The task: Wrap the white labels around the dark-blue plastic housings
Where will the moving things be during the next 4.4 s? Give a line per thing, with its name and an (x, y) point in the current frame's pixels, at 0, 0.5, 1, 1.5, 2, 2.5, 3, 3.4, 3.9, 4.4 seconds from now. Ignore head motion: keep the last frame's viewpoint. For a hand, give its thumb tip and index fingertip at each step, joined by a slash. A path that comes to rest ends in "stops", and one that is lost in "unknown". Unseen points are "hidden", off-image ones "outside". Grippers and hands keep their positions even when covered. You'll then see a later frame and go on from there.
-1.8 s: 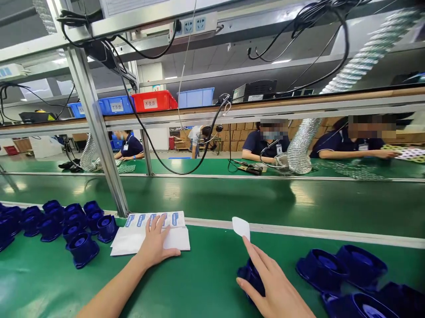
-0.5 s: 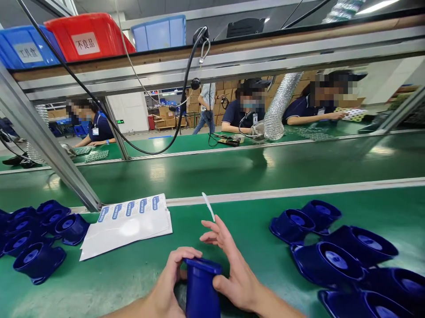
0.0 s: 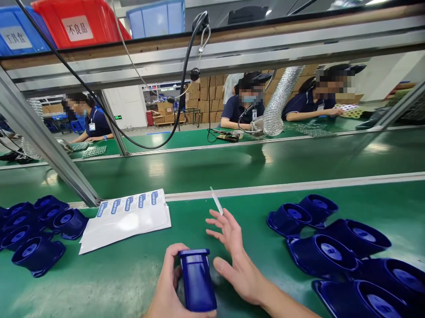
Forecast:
dark-blue plastic housing: (197, 280) (199, 274) (182, 255) (176, 253) stops
white and blue label: (216, 201) (194, 211) (213, 236) (198, 254) (198, 261) stops
left hand: (212, 307)/(185, 249) (212, 300)/(200, 256) (192, 272)/(182, 231) (182, 270)/(179, 229) (185, 272)/(183, 229) stops
right hand: (213, 261)/(221, 213) (198, 284)/(202, 223) (227, 247)/(220, 250) (206, 248)/(212, 259) (204, 254)/(212, 266) (202, 257)/(209, 267) stops

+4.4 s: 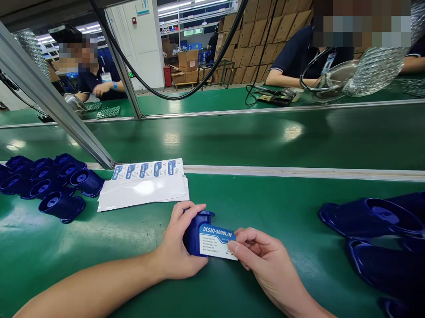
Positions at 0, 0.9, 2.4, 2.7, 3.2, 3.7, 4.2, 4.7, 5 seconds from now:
dark-blue plastic housing: (197, 232) (197, 233) (212, 244) (205, 214) (206, 227) (208, 235) (211, 248) stops
white and blue label: (218, 242) (217, 241) (223, 255) (212, 210) (212, 227) (215, 236) (219, 251) (222, 256) (220, 251)
left hand: (203, 250)/(207, 207) (205, 249)/(208, 210) (215, 248)/(219, 229) (216, 251)/(190, 199) (206, 245)/(201, 206) (208, 248)/(207, 217) (215, 262)/(210, 239) (220, 268)/(208, 249) (220, 268)/(204, 248)
right hand: (227, 240)/(233, 249) (227, 239)/(233, 251) (217, 247)/(217, 215) (206, 249)/(228, 194) (211, 253)/(211, 211) (212, 253)/(211, 216) (216, 265)/(213, 229) (221, 275)/(216, 239) (222, 274)/(215, 235)

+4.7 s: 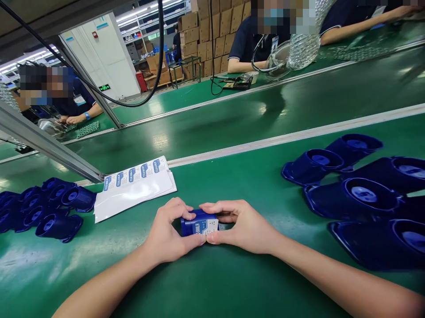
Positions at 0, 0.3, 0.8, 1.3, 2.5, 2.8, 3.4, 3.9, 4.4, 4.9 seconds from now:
dark-blue plastic housing: (199, 224) (198, 223) (199, 226) (201, 228) (202, 230) (204, 237) (205, 232) (208, 243) (208, 251) (199, 245)
white and blue label: (207, 227) (205, 224) (206, 226) (211, 233) (210, 228) (210, 239) (209, 235) (213, 250) (210, 260) (201, 251)
left hand: (206, 237)/(194, 225) (207, 237)/(191, 225) (209, 235)/(190, 221) (207, 226)/(194, 224) (199, 219)/(193, 229) (198, 220)/(194, 231) (192, 218)/(193, 217) (199, 222)/(194, 219) (201, 233)/(198, 221) (156, 193)/(176, 201)
right hand: (207, 242)/(201, 216) (208, 241)/(200, 213) (210, 239)/(202, 215) (212, 235)/(211, 221) (201, 245)/(192, 221) (200, 224)/(200, 223) (195, 253)/(198, 236) (199, 238)/(199, 232) (224, 240)/(206, 221) (201, 224)/(193, 206)

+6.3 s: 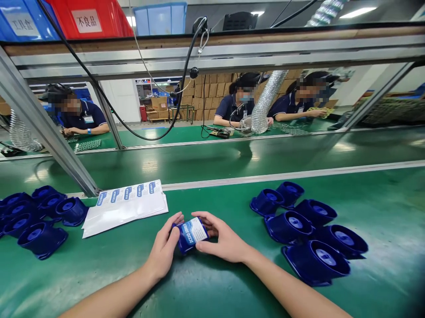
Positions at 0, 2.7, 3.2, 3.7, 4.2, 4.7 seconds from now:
dark-blue plastic housing: (191, 234) (206, 200) stops
white and blue label: (193, 231) (200, 198) stops
white backing strip of labels: hidden (180, 233) (151, 240) stops
right hand: (197, 249)/(190, 218) (189, 246)/(198, 247) (192, 244)/(195, 250) (197, 242)/(199, 247) (197, 251)/(194, 247) (189, 246)/(191, 245)

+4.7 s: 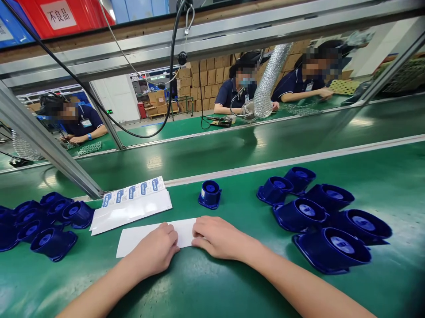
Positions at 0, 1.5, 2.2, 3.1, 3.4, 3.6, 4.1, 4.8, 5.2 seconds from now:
white backing strip of labels: (159, 237) (186, 229) (189, 224) (200, 232) stops
left hand: (176, 245)/(175, 250) (175, 243)/(173, 248) (175, 236)/(175, 244) (169, 243)/(166, 250) (161, 242)/(167, 249) (159, 241)/(167, 247) (178, 245)/(173, 249) (177, 241)/(173, 249) (178, 240)/(173, 249)
right hand: (194, 242)/(197, 241) (196, 240)/(195, 233) (187, 235)/(188, 234) (198, 238)/(202, 242) (200, 238)/(201, 242) (199, 238)/(199, 239) (227, 246)/(227, 242) (230, 245)/(230, 242) (233, 240)/(230, 245)

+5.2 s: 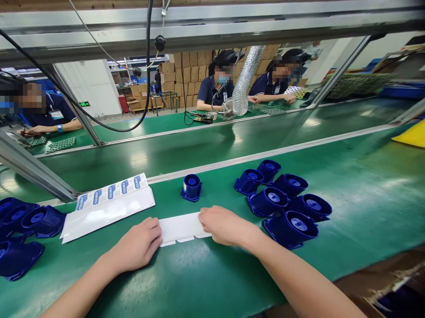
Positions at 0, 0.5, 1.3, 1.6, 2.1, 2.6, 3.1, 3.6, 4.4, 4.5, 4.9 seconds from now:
dark-blue plastic housing: (191, 187) (191, 187) (191, 187) (191, 187) (191, 180) (197, 178) stops
dark-blue plastic housing: (248, 182) (248, 182) (248, 182) (248, 182) (248, 182) (236, 184) (222, 186) (165, 228) (169, 239) (168, 238) (173, 233)
white and blue label: (185, 187) (185, 187) (185, 187) (184, 184) (183, 180) (191, 177) stops
white and blue label: hidden hidden hidden (191, 195) (196, 160) (253, 155) (231, 154) (185, 181) (172, 188) (173, 190) (179, 184)
white backing strip of labels: (185, 227) (174, 230) (148, 221) (130, 218) (116, 215) (120, 216) stops
left hand: (161, 237)/(156, 246) (153, 240)/(143, 250) (130, 230)/(118, 233) (111, 216)/(100, 222) (101, 199)/(96, 207) (173, 246)/(166, 221) (179, 248)/(162, 209) (177, 254)/(147, 205) (174, 269)/(163, 215) (179, 268)/(163, 216) (188, 252)/(165, 219)
right hand: (213, 230)/(211, 235) (197, 222)/(197, 218) (185, 207)/(181, 214) (200, 186)/(196, 189) (190, 185)/(200, 159) (235, 177)/(246, 156) (215, 180)/(225, 154) (180, 210)/(186, 182) (179, 229)/(175, 194) (177, 223)/(176, 194) (165, 245)/(175, 193)

